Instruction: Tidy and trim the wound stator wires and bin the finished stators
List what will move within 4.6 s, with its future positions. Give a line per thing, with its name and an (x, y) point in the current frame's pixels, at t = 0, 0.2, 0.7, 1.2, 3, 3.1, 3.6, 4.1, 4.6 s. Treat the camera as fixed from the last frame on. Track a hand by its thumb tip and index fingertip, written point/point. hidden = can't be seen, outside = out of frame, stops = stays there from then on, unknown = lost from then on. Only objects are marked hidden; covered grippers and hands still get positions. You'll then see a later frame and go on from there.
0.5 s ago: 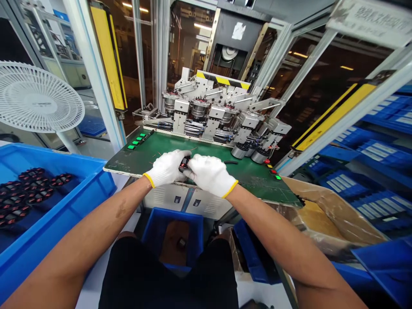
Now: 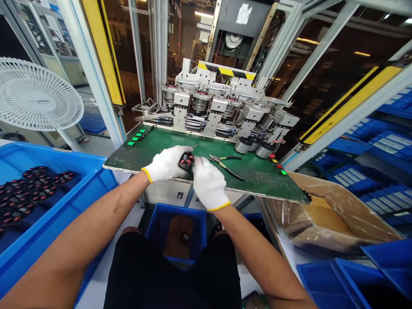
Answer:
right hand: (193, 171)/(191, 167) (188, 170)/(183, 176) (182, 208)/(176, 218) (190, 227)/(184, 233) (195, 177)/(192, 174) (200, 184)/(195, 178) (195, 177)/(195, 179) (203, 157)/(196, 158) (205, 169)/(196, 158)

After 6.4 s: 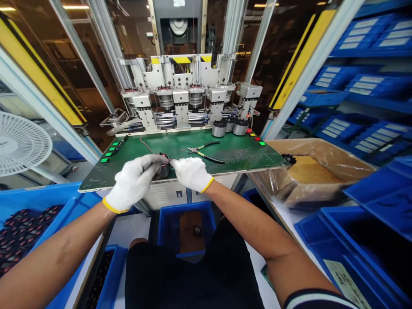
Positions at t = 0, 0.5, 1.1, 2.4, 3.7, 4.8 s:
right hand: (178, 168)/(175, 166) (168, 185)/(168, 183) (157, 183)/(162, 180) (184, 181)/(180, 174) (171, 166)/(172, 171) (171, 165)/(174, 168)

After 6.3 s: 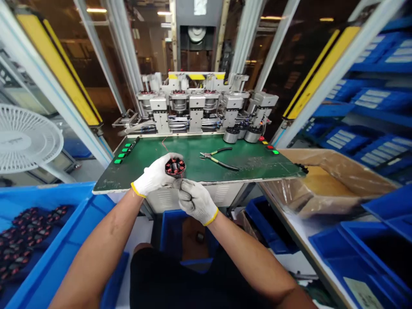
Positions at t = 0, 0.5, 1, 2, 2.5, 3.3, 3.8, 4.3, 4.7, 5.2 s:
left hand: (177, 180)/(181, 160) (172, 186)/(175, 155) (187, 177)/(180, 158) unknown
right hand: (182, 184)/(178, 188) (187, 221)/(186, 231) (193, 161)/(189, 161) (161, 158)/(156, 151) (192, 162)/(185, 165) (190, 165)/(188, 164) (183, 184)/(186, 188) (198, 172)/(189, 162) (194, 170)/(191, 168) (197, 177)/(195, 176)

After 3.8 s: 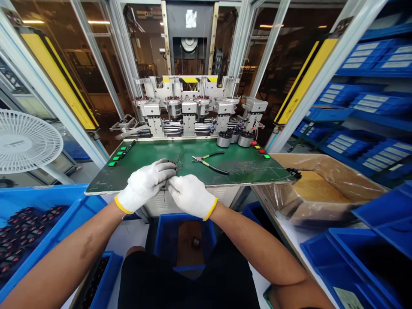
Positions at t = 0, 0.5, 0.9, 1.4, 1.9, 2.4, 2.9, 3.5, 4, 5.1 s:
round metal stator with copper windings: (169, 176) (171, 172) (167, 169) (169, 172) (169, 175) (171, 170) (170, 168) (170, 170) (169, 173) (160, 172)
left hand: (166, 177)/(177, 175) (168, 175)/(177, 172) (165, 188)/(174, 189) (166, 166)/(171, 166) (179, 160)/(184, 157) (169, 179)/(174, 172) (174, 171)/(170, 168) (173, 174)/(169, 169) (175, 179)/(174, 168) (166, 183)/(163, 160)
right hand: (170, 185)/(174, 189) (186, 175)/(179, 165) (183, 172)/(181, 170) (187, 180)/(185, 179) (177, 190)/(176, 187) (167, 187)/(173, 183) (175, 187)/(176, 187) (179, 184)/(181, 186) (184, 173)/(182, 172) (167, 176)/(166, 162)

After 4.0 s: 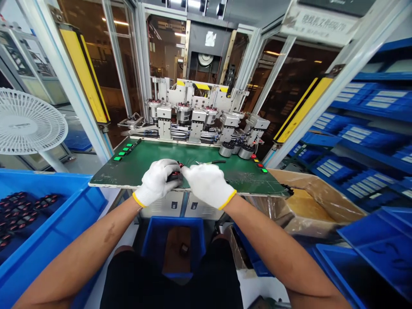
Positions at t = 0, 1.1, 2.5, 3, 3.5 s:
round metal stator with copper windings: (175, 174) (166, 172) (167, 173) (167, 172) (162, 173)
left hand: (182, 180)/(181, 170) (172, 183)/(170, 161) (168, 183)/(172, 165) (165, 184)/(173, 166) (168, 177)/(157, 158)
right hand: (192, 176)/(190, 174) (174, 176)/(174, 163) (177, 180)/(174, 181) (170, 182)/(166, 190) (191, 170)/(185, 162)

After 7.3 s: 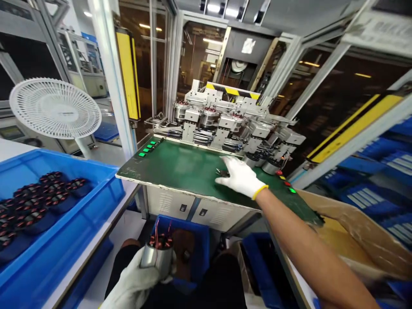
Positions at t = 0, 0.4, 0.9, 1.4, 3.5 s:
round metal stator with copper windings: (158, 256) (157, 257) (159, 279) (159, 280) (151, 294)
wire cutters with green and black handles: (228, 177) (230, 192) (205, 248) (200, 268) (198, 264)
left hand: (155, 270)/(166, 254) (154, 273)/(163, 251) (161, 300)/(164, 270) (161, 304)/(162, 273) outside/(155, 260)
right hand: (218, 179)/(222, 158) (232, 199)/(232, 183) (222, 256)/(204, 236) (224, 275)/(194, 250) (224, 275)/(195, 244)

